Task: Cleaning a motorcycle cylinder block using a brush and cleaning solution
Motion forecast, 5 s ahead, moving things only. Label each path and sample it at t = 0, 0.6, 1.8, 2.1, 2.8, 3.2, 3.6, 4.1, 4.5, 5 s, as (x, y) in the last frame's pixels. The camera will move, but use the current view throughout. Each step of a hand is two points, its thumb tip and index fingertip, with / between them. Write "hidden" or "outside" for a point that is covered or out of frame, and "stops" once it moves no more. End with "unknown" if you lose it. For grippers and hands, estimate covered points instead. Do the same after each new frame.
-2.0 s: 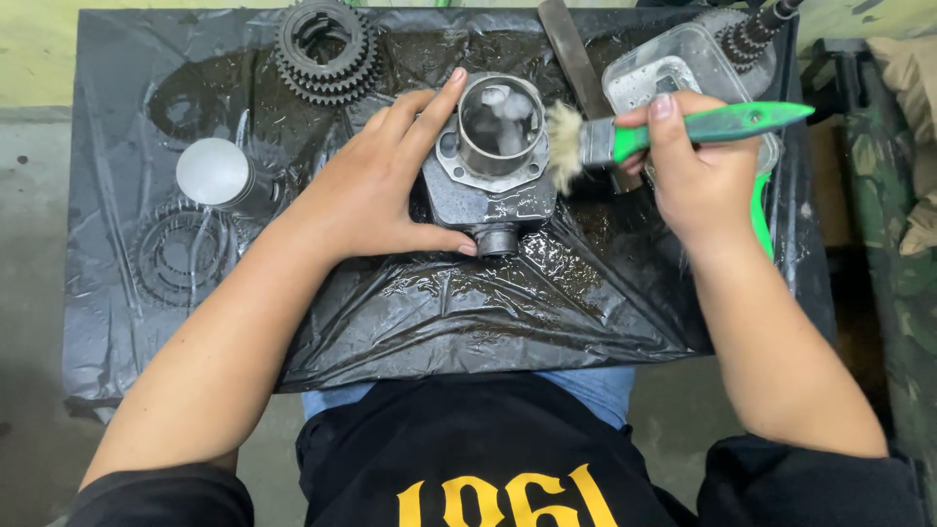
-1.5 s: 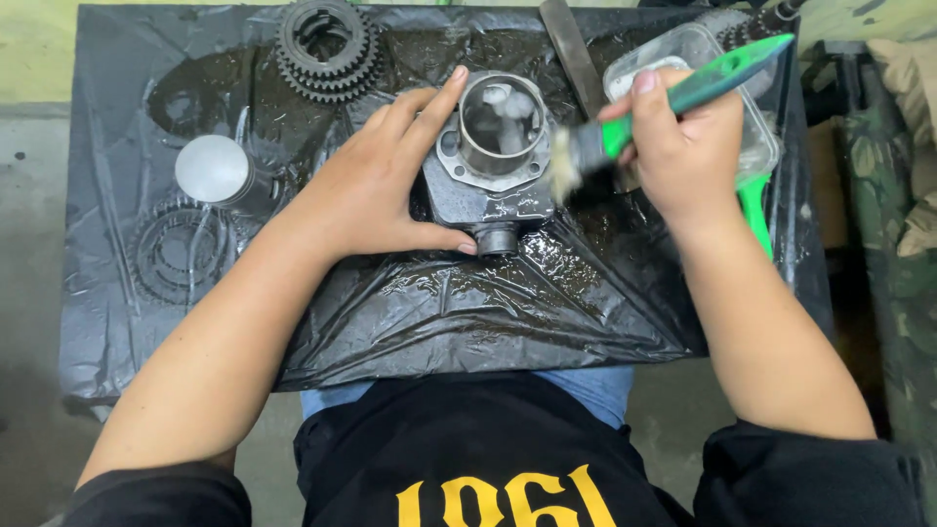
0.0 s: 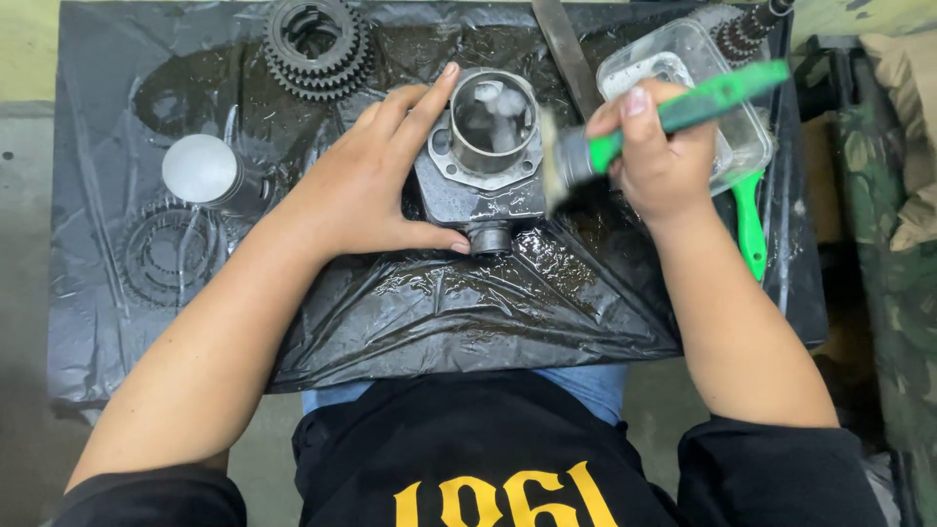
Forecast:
green-handled paintbrush with pale bristles: (656, 123) (656, 129) (652, 132) (650, 134) (657, 166) (703, 142) (792, 79) (743, 80) (690, 98) (678, 119)
right hand: (635, 90)/(599, 123) (630, 101)/(604, 139) (627, 103)/(602, 145) (627, 105)/(602, 148) (636, 127)/(623, 167) (692, 104)/(666, 137) (794, 41)/(746, 75) (724, 58)/(718, 69) (677, 94)/(676, 93) (672, 130)/(659, 104)

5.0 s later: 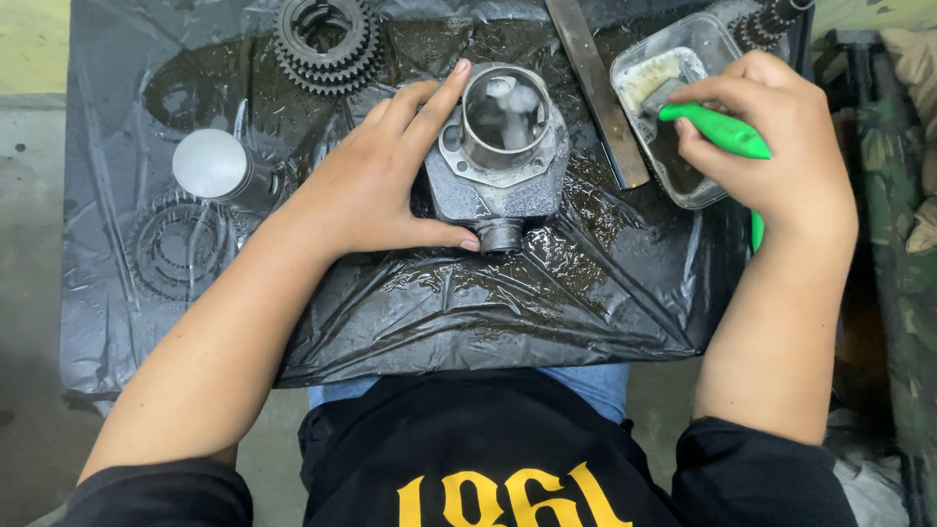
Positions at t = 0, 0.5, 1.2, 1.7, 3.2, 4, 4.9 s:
green-handled paintbrush with pale bristles: (691, 116) (713, 103) (759, 93) (824, 72) (814, 75) (698, 129) (674, 140)
left hand: (477, 252)/(462, 69) (477, 252)/(459, 70) (475, 252)/(461, 70) (477, 252)/(462, 71) (476, 251)/(462, 68) (465, 247)/(441, 55) (469, 245)/(446, 57)
right hand: (684, 127)/(671, 100) (714, 102)/(701, 88) (755, 57)/(735, 90) (884, 20)/(876, 30) (833, 30)/(806, 65) (697, 103)/(686, 121) (669, 114)/(652, 137)

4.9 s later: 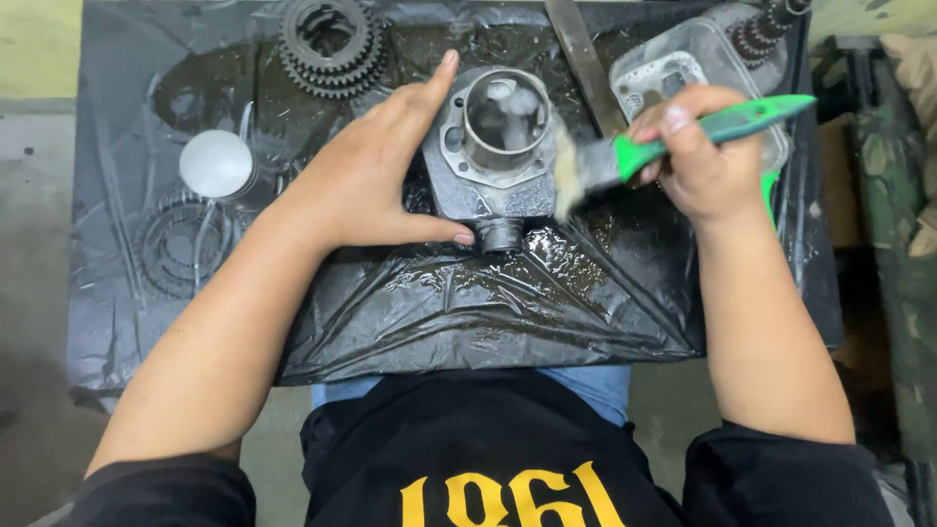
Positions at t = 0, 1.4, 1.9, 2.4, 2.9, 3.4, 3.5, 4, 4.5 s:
green-handled paintbrush with pale bristles: (674, 141) (669, 144) (670, 144) (665, 128) (667, 146) (660, 112) (665, 131) (658, 111) (665, 145)
right hand: (668, 115)/(652, 138) (664, 114)/(645, 143) (662, 117)/(642, 143) (669, 101)/(646, 117) (667, 111)/(650, 142) (667, 90)/(648, 103) (668, 92)/(645, 128) (659, 90)/(639, 104) (662, 106)/(633, 143)

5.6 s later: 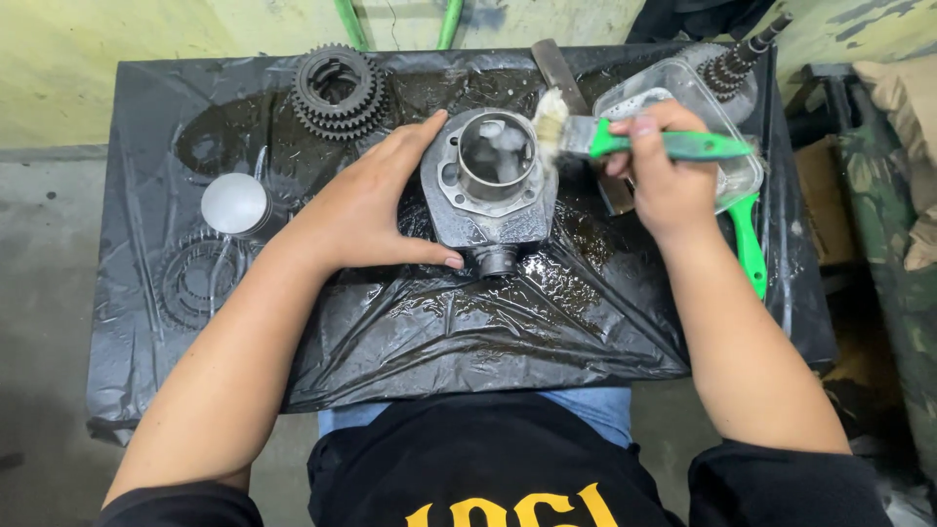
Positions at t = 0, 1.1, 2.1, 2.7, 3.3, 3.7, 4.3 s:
green-handled paintbrush with pale bristles: (637, 141) (653, 159) (672, 148) (649, 155) (642, 192) (653, 173) (593, 229)
right hand: (641, 118)/(622, 135) (654, 125)/(630, 153) (691, 116)/(659, 139) (653, 125)/(627, 148) (639, 157)/(617, 197) (654, 140)/(624, 174) (571, 217)/(551, 221)

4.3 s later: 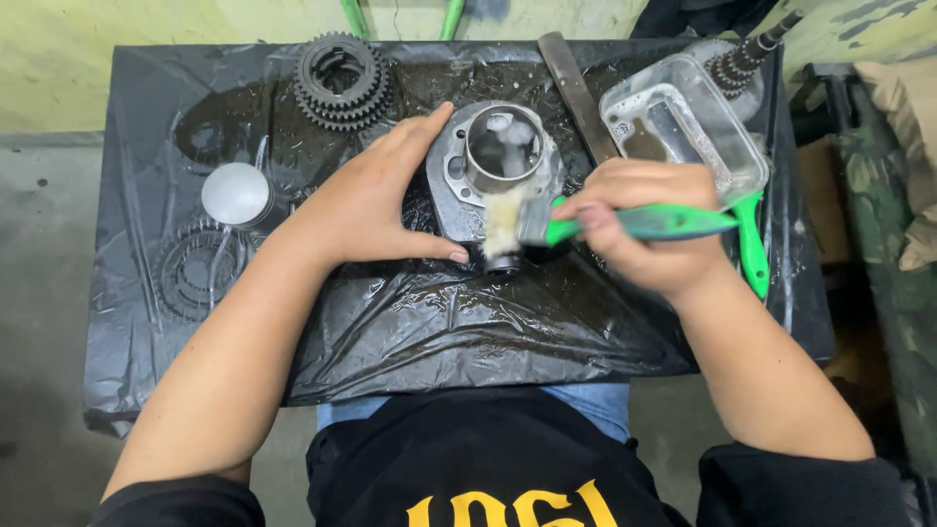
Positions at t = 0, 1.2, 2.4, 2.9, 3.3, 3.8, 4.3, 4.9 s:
green-handled paintbrush with pale bristles: (600, 224) (597, 206) (626, 213) (609, 226) (598, 229) (599, 210) (643, 176) (652, 166)
left hand: (461, 264)/(446, 107) (444, 277)/(442, 107) (430, 169)/(445, 122) (435, 164)/(443, 128) (437, 167)/(450, 134) (424, 155)/(439, 131) (422, 151)/(438, 133) (416, 151)/(439, 138)
right hand: (579, 212)/(558, 216) (588, 160)/(571, 204) (637, 171)/(604, 204) (597, 199)/(569, 229) (587, 208)/(566, 242) (608, 184)/(587, 206) (658, 132)/(623, 177) (683, 129)/(636, 162)

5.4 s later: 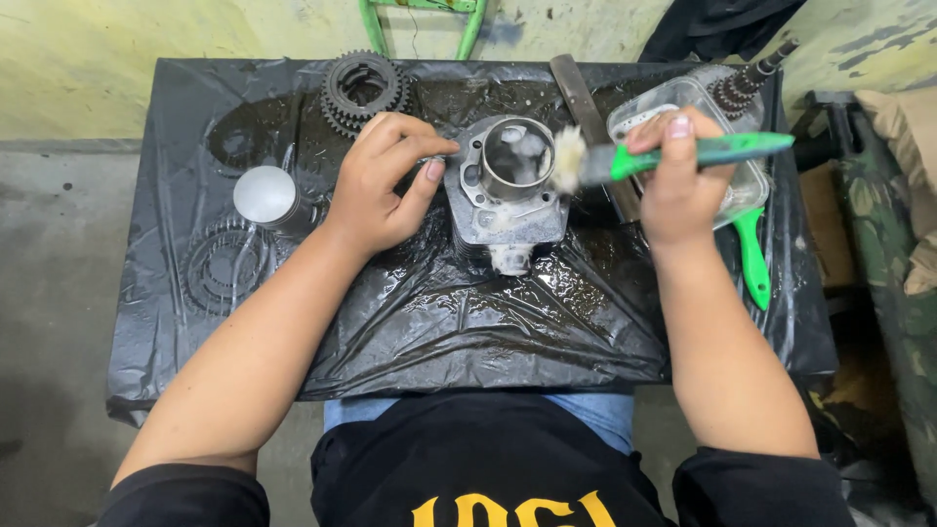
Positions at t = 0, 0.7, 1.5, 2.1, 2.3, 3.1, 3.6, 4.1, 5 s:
green-handled paintbrush with pale bristles: (662, 157) (660, 151) (660, 161) (657, 145) (657, 142) (676, 103) (656, 115) (645, 175) (666, 183)
right hand: (680, 114)/(643, 149) (670, 117)/(639, 145) (651, 128)/(634, 157) (650, 116)/(639, 135) (649, 123)/(635, 134) (721, 88)/(689, 76) (692, 97)/(660, 117) (660, 168)/(636, 192) (691, 138)/(659, 178)

